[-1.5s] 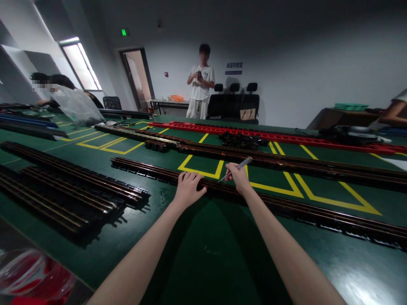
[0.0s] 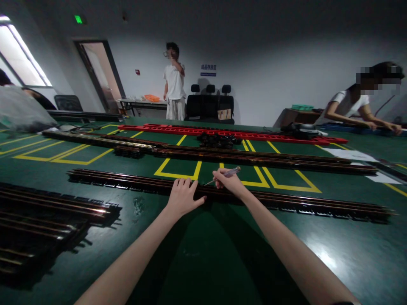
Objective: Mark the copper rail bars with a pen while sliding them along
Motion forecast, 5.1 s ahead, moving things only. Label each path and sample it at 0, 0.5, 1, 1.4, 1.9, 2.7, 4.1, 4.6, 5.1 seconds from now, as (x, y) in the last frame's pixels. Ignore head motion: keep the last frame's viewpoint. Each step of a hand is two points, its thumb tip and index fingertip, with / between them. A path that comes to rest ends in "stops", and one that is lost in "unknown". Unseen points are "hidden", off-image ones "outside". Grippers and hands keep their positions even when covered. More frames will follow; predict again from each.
grey marking pen: (223, 176) (227, 177) (229, 175) (229, 175) (230, 178) (232, 178) (238, 178) (242, 177) (242, 177)
left hand: (205, 195)/(197, 182) (202, 190)/(198, 184) (201, 190)/(198, 183) (202, 190)/(198, 184) (201, 191)/(197, 184) (202, 190)/(197, 184) (200, 190)/(194, 184) (199, 189)/(195, 183) (203, 194)/(202, 183)
right hand: (211, 172)/(215, 179) (215, 171)/(218, 180) (217, 170)/(220, 179) (217, 171)/(221, 179) (217, 175)/(222, 182) (219, 173)/(225, 181) (225, 174)/(232, 181) (229, 173)/(236, 180) (227, 172)/(235, 180)

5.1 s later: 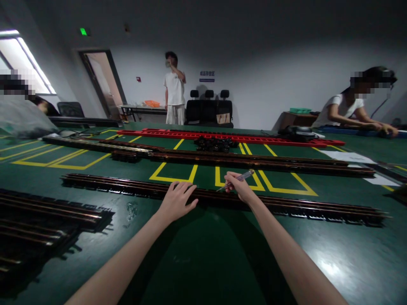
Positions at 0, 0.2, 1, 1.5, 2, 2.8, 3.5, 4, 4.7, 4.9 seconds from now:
long black holder with copper rail bars: (205, 195) (204, 195) (198, 195) (191, 195) (193, 194) (192, 194) (191, 193) (191, 194) (184, 193) (180, 193)
right hand: (221, 176)/(229, 184) (220, 176)/(229, 184) (215, 178)/(222, 185) (215, 179)/(221, 186) (218, 177)/(226, 185) (218, 178)/(226, 185) (219, 175)/(227, 184) (215, 180)/(224, 184) (211, 181)/(218, 186) (213, 181)/(220, 186)

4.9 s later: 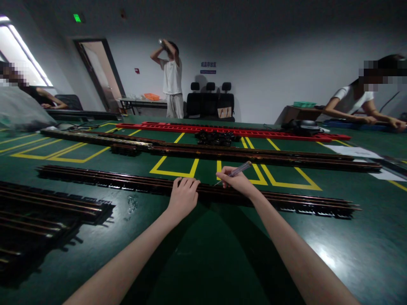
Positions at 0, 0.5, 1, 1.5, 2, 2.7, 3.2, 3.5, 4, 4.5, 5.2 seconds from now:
long black holder with copper rail bars: (181, 186) (181, 186) (181, 186) (181, 186) (181, 186) (181, 186) (179, 186) (174, 185) (167, 184) stops
left hand: (194, 189)/(200, 184) (193, 189)/(202, 183) (198, 192)/(202, 183) (206, 193)/(201, 184) (207, 194)/(199, 185) (206, 192)/(201, 184) (202, 191)/(201, 183) (198, 189)/(201, 183) (192, 189)/(200, 183) (193, 190)/(201, 183) (205, 194)/(201, 184)

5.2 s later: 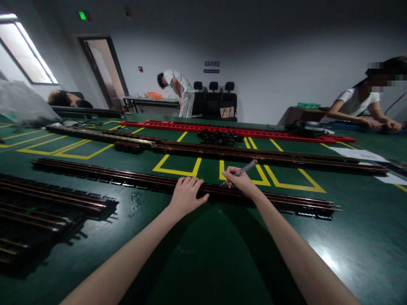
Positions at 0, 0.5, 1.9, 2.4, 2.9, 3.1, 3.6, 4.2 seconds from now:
long black holder with copper rail bars: (170, 183) (171, 183) (168, 183) (165, 183) (164, 182) (165, 183) (165, 182) (161, 182)
left hand: (207, 193)/(203, 183) (207, 191)/(203, 184) (203, 190)/(205, 183) (199, 188)/(205, 183) (199, 188)/(204, 183) (199, 189)/(204, 184) (199, 189)/(205, 184) (195, 188)/(204, 183)

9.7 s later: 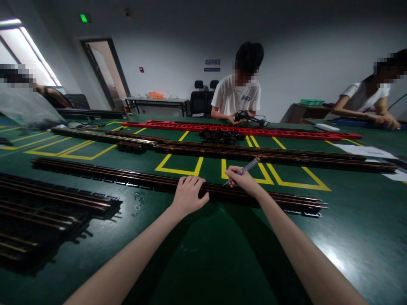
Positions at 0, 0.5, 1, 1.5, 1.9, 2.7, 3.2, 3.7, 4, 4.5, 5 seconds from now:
long black holder with copper rail bars: (163, 181) (164, 182) (157, 181) (152, 180) stops
left hand: (208, 191)/(205, 183) (209, 191)/(204, 183) (203, 188)/(205, 182) (197, 187)/(206, 181) (197, 188)/(206, 182) (211, 193)/(208, 182) stops

